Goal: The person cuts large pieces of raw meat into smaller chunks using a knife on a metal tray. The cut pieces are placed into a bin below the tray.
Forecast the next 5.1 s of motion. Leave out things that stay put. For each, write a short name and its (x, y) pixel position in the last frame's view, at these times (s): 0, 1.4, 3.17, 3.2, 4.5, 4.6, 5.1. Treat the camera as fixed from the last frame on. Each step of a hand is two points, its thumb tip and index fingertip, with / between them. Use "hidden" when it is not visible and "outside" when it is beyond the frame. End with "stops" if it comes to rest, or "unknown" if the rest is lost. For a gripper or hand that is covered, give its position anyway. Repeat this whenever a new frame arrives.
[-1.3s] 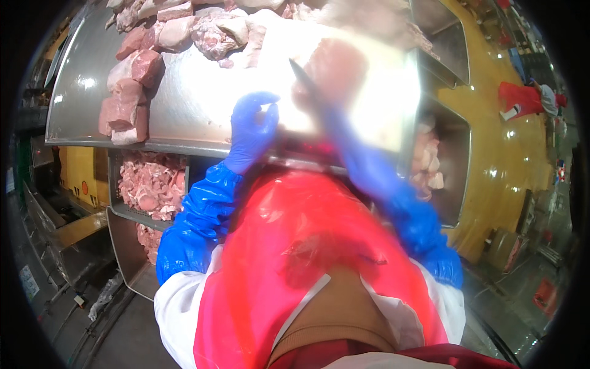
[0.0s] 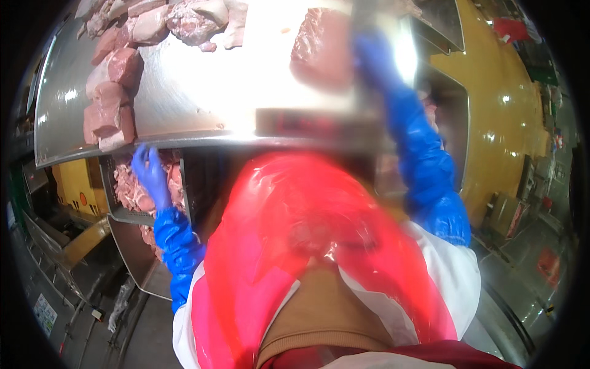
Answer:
large butcher knife: (363, 23) (348, 103) (267, 33) (269, 36) (363, 17) (376, 35) (408, 96)
rounded pork chunk with fat cap: (324, 49) (324, 49) (324, 49) (324, 49) (324, 49) (324, 49) (284, 53)
left hand: (153, 147)/(146, 142) (302, 97)/(300, 94) (267, 80)/(264, 75) (267, 80)/(263, 76) (195, 170)/(193, 165) (225, 117)/(222, 107) (283, 19)/(269, 21)
right hand: (356, 39)/(355, 33) (388, 125)/(369, 102) (293, 83)/(298, 42) (290, 85)/(294, 43) (363, 68)/(379, 33) (371, 73)/(390, 42) (388, 128)/(406, 104)

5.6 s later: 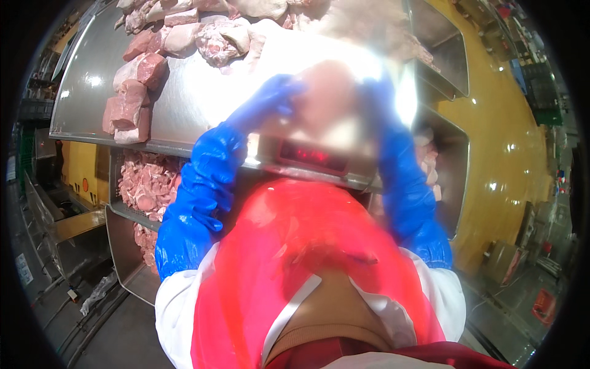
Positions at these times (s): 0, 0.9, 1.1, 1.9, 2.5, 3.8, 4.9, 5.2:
large butcher knife: (376, 60) (303, 53) (305, 77) (310, 67) (353, 118) (345, 61) (355, 146) (290, 69)
left hand: (304, 89)/(300, 83) (257, 95)/(260, 92) (260, 97)/(263, 94) (252, 97)/(254, 92) (289, 110)/(285, 103) (267, 123)/(261, 113) (297, 113)/(291, 107) (285, 119)/(282, 116)
right hand: (363, 73)/(368, 58) (305, 95)/(319, 67) (309, 117)/(319, 89) (312, 131)/(323, 101) (361, 182)/(369, 147) (336, 102)/(357, 75) (397, 165)/(384, 139) (319, 119)/(316, 86)

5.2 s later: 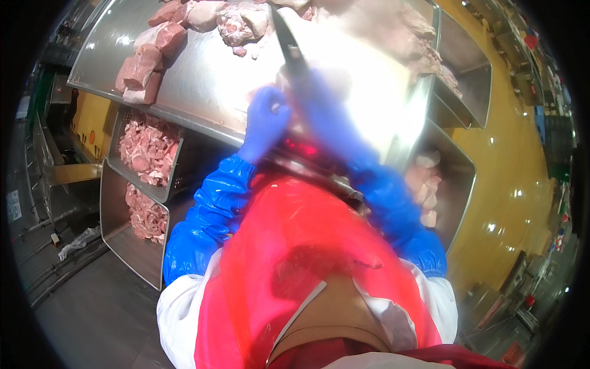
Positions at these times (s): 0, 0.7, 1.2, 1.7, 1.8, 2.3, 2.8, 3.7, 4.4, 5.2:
large butcher knife: (293, 57) (291, 68) (314, 137) (375, 103) (389, 94) (376, 72) (446, 229) (434, 115) (434, 196) (385, 289)
rounded pork chunk with fat cap: (319, 83) (319, 83) (319, 83) (319, 83) (319, 83) (318, 87) (251, 30) hidden hidden hidden
oblong pink pork chunk: (137, 73) (137, 73) (137, 73) (137, 73) (137, 73) (137, 73) (137, 73) (332, 99) (357, 98) (334, 94)
honing steel with black handle: hidden hidden hidden hidden hidden hidden hidden hidden (425, 167) (447, 176)
small pork trimming: hidden (280, 94) (276, 90) (113, 122) (89, 186) hidden hidden hidden hidden hidden
left hand: (282, 106)/(279, 102) (279, 113)/(279, 92) (280, 100)/(282, 82) (118, 118)/(125, 107) (96, 169)/(102, 163) (299, 92)/(292, 71) (259, 52)/(251, 37) (348, 106)/(357, 72) (351, 126)/(369, 114) (435, 185)/(440, 186)
right hand: (314, 112)/(317, 78) (307, 131)/(306, 88) (356, 192)/(342, 151) (360, 137)/(385, 114) (375, 121)/(400, 100) (361, 94)/(369, 86) (437, 219)/(451, 226) (386, 124)/(411, 119) (415, 207)/(414, 199) (358, 286)/(355, 286)

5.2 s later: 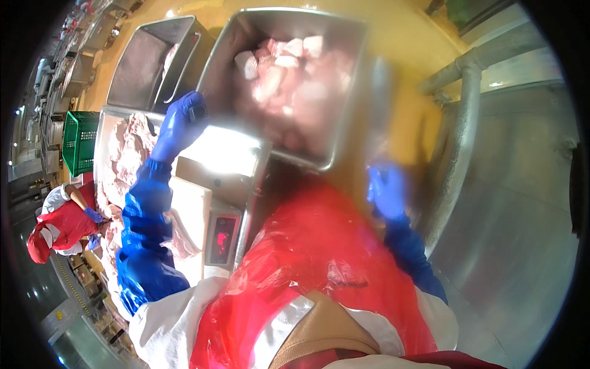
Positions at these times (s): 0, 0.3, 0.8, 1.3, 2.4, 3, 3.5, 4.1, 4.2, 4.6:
large butcher knife: (379, 125) (353, 151) hidden hidden (364, 117) (183, 200) (182, 251) (162, 242) (156, 244) (195, 248)
honing steel with black handle: (194, 113) (275, 218) (339, 258) (390, 199) (207, 157) hidden hidden hidden hidden hidden
left hand: (208, 122)/(205, 117) (305, 239)/(298, 245) (362, 248)/(357, 232) (411, 189)/(403, 176) (239, 163)/(239, 149) (212, 285)/(209, 282) (197, 274)/(195, 271) (184, 251)/(181, 249) (185, 252)/(183, 250) (191, 251)/(190, 250)
right hand: (370, 167)/(371, 171) (351, 153)/(352, 170) (377, 131)/(384, 135) (388, 111)/(396, 116) (376, 125)/(382, 149) (220, 219)/(226, 216) (210, 254)/(186, 242) (195, 256)/(173, 235) (187, 251)/(165, 237) (220, 257)/(192, 245)

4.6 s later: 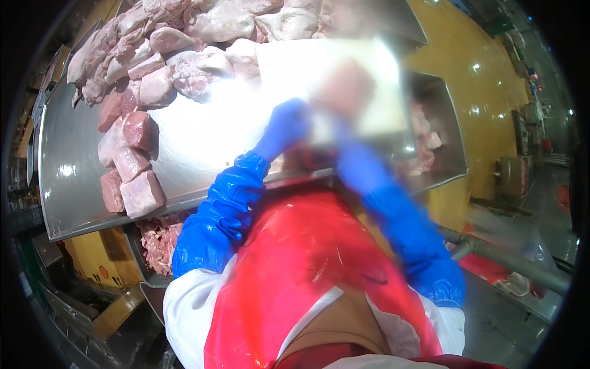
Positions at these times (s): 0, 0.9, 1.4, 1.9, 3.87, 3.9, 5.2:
large butcher knife: (337, 125) (367, 76) (359, 69) (367, 68) (293, 77) (282, 67) (333, 72)
left hand: (305, 116)/(305, 114) (320, 111)/(316, 83) (321, 118)/(313, 97) (322, 119)/(317, 113) (153, 301)/(149, 300) (167, 285)/(161, 289) (299, 135)/(297, 130)
right hand: (345, 158)/(342, 120) (368, 97)/(372, 74) (362, 90)/(363, 72) (364, 93)/(370, 75) (314, 109)/(308, 76) (305, 105)/(298, 71) (367, 123)/(364, 96)

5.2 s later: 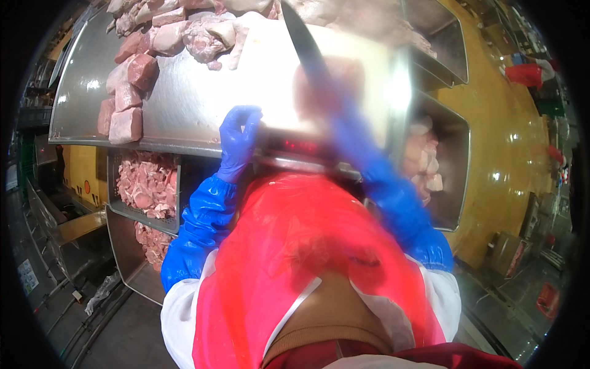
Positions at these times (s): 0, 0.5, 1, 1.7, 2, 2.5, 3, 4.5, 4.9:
large butcher knife: (312, 60) (358, 141) (304, 88) (296, 78) (294, 89) (384, 79) (368, 61) (388, 83) (344, 76)
oblong pink pork chunk: (328, 88) (328, 88) (328, 88) (328, 88) (328, 88) (328, 88) (328, 88) (333, 76) (310, 83)
left hand: (255, 114)/(257, 109) (303, 119)/(299, 104) (293, 120)/(287, 118) (285, 117)/(285, 110) (278, 122)/(279, 115) (284, 42)/(286, 31) (199, 76)/(204, 80) (320, 84)/(332, 64) (284, 90)/(287, 78)
right hand: (335, 125)/(340, 94) (380, 178)/(380, 150) (328, 149)/(326, 115) (309, 142)/(312, 103) (299, 132)/(304, 95) (371, 133)/(393, 100) (363, 109)/(382, 81) (356, 108)/(385, 94) (350, 111)/(363, 82)

